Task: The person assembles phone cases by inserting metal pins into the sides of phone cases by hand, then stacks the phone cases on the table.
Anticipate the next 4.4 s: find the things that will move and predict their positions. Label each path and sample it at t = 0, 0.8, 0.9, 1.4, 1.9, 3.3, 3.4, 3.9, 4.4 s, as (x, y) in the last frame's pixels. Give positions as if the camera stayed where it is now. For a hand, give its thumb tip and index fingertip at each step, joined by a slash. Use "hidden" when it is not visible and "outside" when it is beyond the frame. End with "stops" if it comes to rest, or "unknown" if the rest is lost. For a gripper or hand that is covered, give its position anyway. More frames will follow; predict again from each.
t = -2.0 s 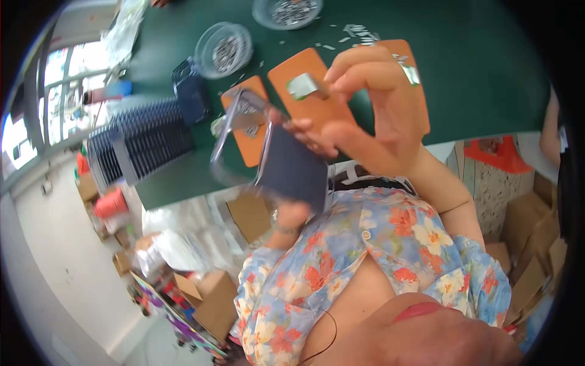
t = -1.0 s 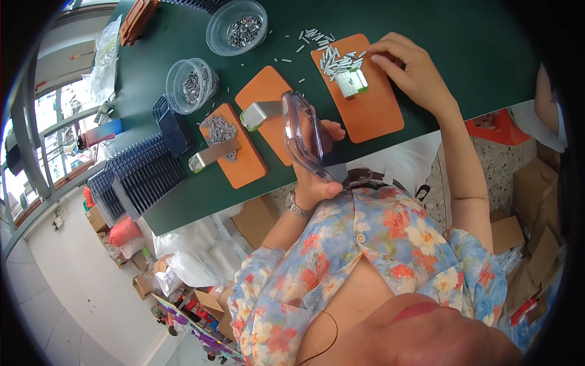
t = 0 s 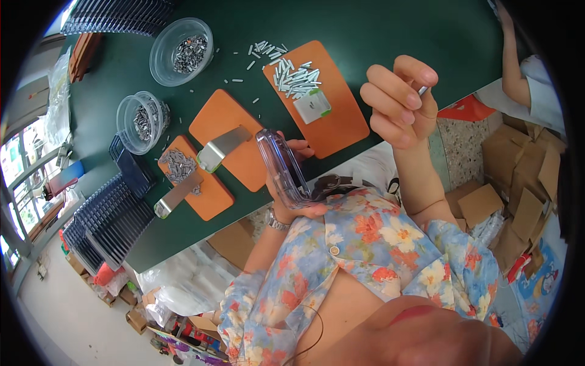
navy phone case with clear rim: (285, 169) (297, 155) (296, 155) (337, 164) (352, 120) (366, 124) (367, 138) (339, 166) (198, 197)
small silver metal pin: (422, 91) (323, 88) (317, 88) (311, 89) (310, 90) hidden hidden hidden hidden
left hand: (329, 223)/(274, 135) (336, 210)/(289, 128) (336, 209)/(290, 128) (344, 222)/(313, 133) (364, 132)/(359, 105) (370, 151)/(357, 115) (367, 149)/(363, 119) (317, 151)/(339, 134) (237, 211)/(156, 218)
right hand: (432, 87)/(435, 83) (329, 80)/(340, 79) (324, 83)/(337, 77) (319, 84)/(330, 76) (365, 25)/(319, 25) (343, 53)/(349, 72) (349, 62)/(358, 82) (355, 97)/(332, 87) (275, 116)/(227, 97)

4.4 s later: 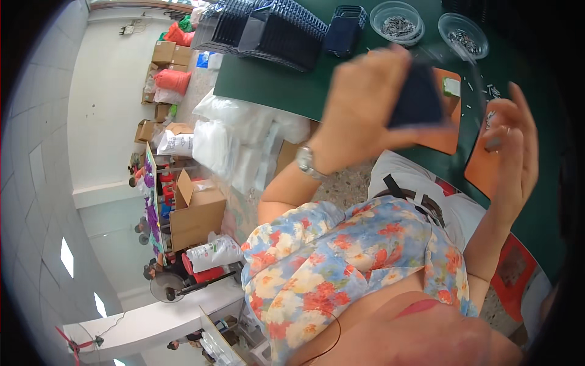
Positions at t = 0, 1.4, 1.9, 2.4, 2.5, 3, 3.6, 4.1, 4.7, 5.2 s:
navy phone case with clear rim: (430, 91) (254, 18) (257, 24) (260, 21) (257, 23) (259, 20) (246, 5) (252, 12) (248, 21) (248, 26)
left hand: (414, 134)/(404, 56) (270, 33)/(230, 18) (280, 43)/(231, 26) (278, 33)/(235, 30) (275, 37)/(239, 34) (279, 38)/(235, 23) (258, 19)/(218, 16) (260, 27)/(221, 22) (262, 39)/(218, 30) (260, 45)/(223, 42)
right hand: (522, 127)/(507, 93) (520, 188)/(516, 181) stops

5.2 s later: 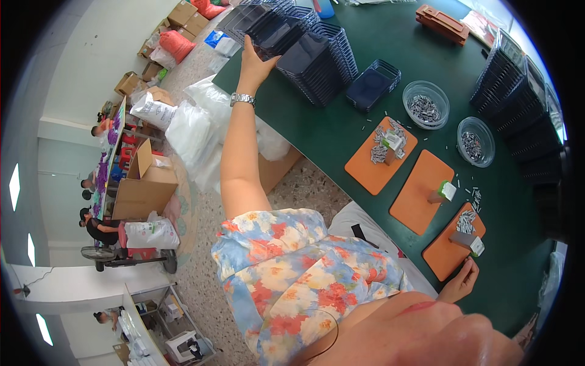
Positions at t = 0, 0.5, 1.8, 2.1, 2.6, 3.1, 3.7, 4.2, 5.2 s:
navy phone case with clear rim: (372, 85) (372, 85) (372, 85) (372, 85) (372, 85) (372, 85) (372, 85) (367, 75) (417, 183)
navy phone case with clear rim: (304, 52) (306, 50) (274, 19) (270, 23) (268, 26) (265, 25) (274, 25) hidden hidden
left hand: (280, 59)/(246, 38) (312, 68)/(277, 41) (290, 34)/(252, 19) (282, 41)/(241, 23) (277, 40)/(237, 29) (275, 37)/(234, 30) (278, 58)/(250, 46) (372, 94)/(352, 58) (428, 210)/(433, 170)

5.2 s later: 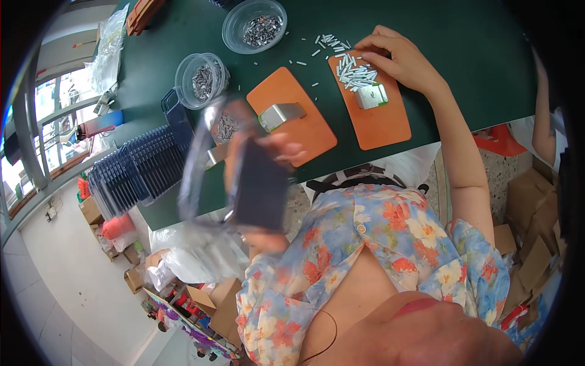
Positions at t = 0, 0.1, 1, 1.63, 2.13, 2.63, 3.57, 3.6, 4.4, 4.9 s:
navy phone case with clear rim: (239, 174) (290, 149) (306, 131) (336, 134) (339, 148) (419, 160) (387, 120) (387, 120) (394, 128) (349, 169)
small silver metal pin: (358, 56) (351, 49) (412, 68) (377, 79) (378, 87) (370, 82) hidden hidden hidden hidden
left hand: (254, 201)/(251, 120) (294, 221)/(300, 121) (335, 217)/(306, 98) (353, 179)/(334, 113) (342, 194)/(344, 128) (410, 176)/(437, 163) (413, 158)/(397, 127) (412, 159)/(397, 127) (376, 214)/(417, 138) (317, 152)/(345, 135)
right hand: (368, 53)/(362, 49) (361, 47)/(357, 43) (426, 76)/(408, 49) (392, 77)/(380, 76) (389, 84)/(377, 78) (476, 100)/(452, 123) (344, 51)/(359, 68) (344, 52)/(359, 68) (466, 44)/(388, 22) (431, 87)/(317, 112)

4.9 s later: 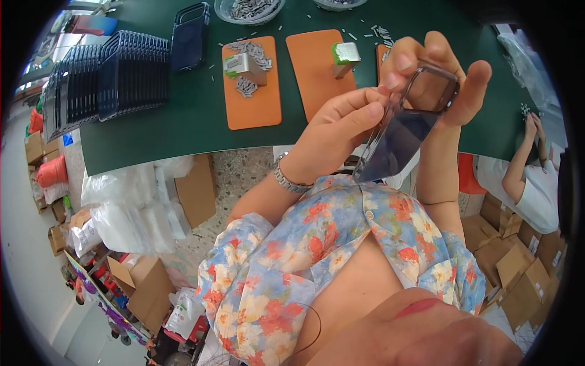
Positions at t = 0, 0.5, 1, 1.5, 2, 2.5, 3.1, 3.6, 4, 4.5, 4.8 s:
navy phone case with clear rim: (407, 126) (382, 93) (311, 94) (307, 108) (306, 107) (306, 107) (305, 108) (306, 105) (306, 105) (302, 94) (310, 73)
left hand: (374, 104)/(394, 104) (387, 153)/(340, 68) (340, 133)/(323, 91) (330, 152)/(317, 93) (328, 152)/(318, 93) (329, 152)/(317, 92) (329, 150)/(315, 91) (327, 150)/(313, 88) (331, 150)/(315, 89) (336, 161)/(317, 64) (341, 153)/(326, 53)
right hand: (496, 88)/(443, 60) (424, 39)/(376, 21) outside (345, 7)/(342, 8) outside (340, 6)/(339, 5) outside (366, 68)/(357, 58) (377, 43)/(368, 39) (362, 55)/(357, 59) (352, 48)/(353, 58)

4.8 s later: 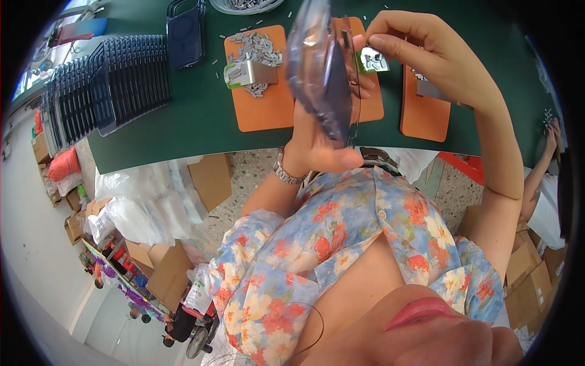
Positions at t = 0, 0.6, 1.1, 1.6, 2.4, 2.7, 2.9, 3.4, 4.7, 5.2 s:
navy phone case with clear rim: (324, 73) (320, 73) (330, 93) (337, 95) (359, 106) (361, 98) (346, 95) (237, 140) (266, 108) (275, 101)
left hand: (358, 171)/(343, 45) (358, 170)/(337, 45) (344, 123)/(344, 76) (346, 115)/(350, 87) (377, 126)/(365, 94) (378, 119)/(359, 83) (372, 140)/(336, 71) (282, 196)/(241, 95) (270, 141)/(273, 84) (296, 136)/(281, 85)
right hand: (374, 41)/(375, 51) (365, 37)/(376, 48) (368, 48)/(376, 48) (370, 49)/(365, 42) (346, 31)/(320, 42) (362, 16)/(327, 36) (411, 10)/outside (278, 54)/(266, 52) (261, 43)/(267, 53) (268, 36)/(295, 42)

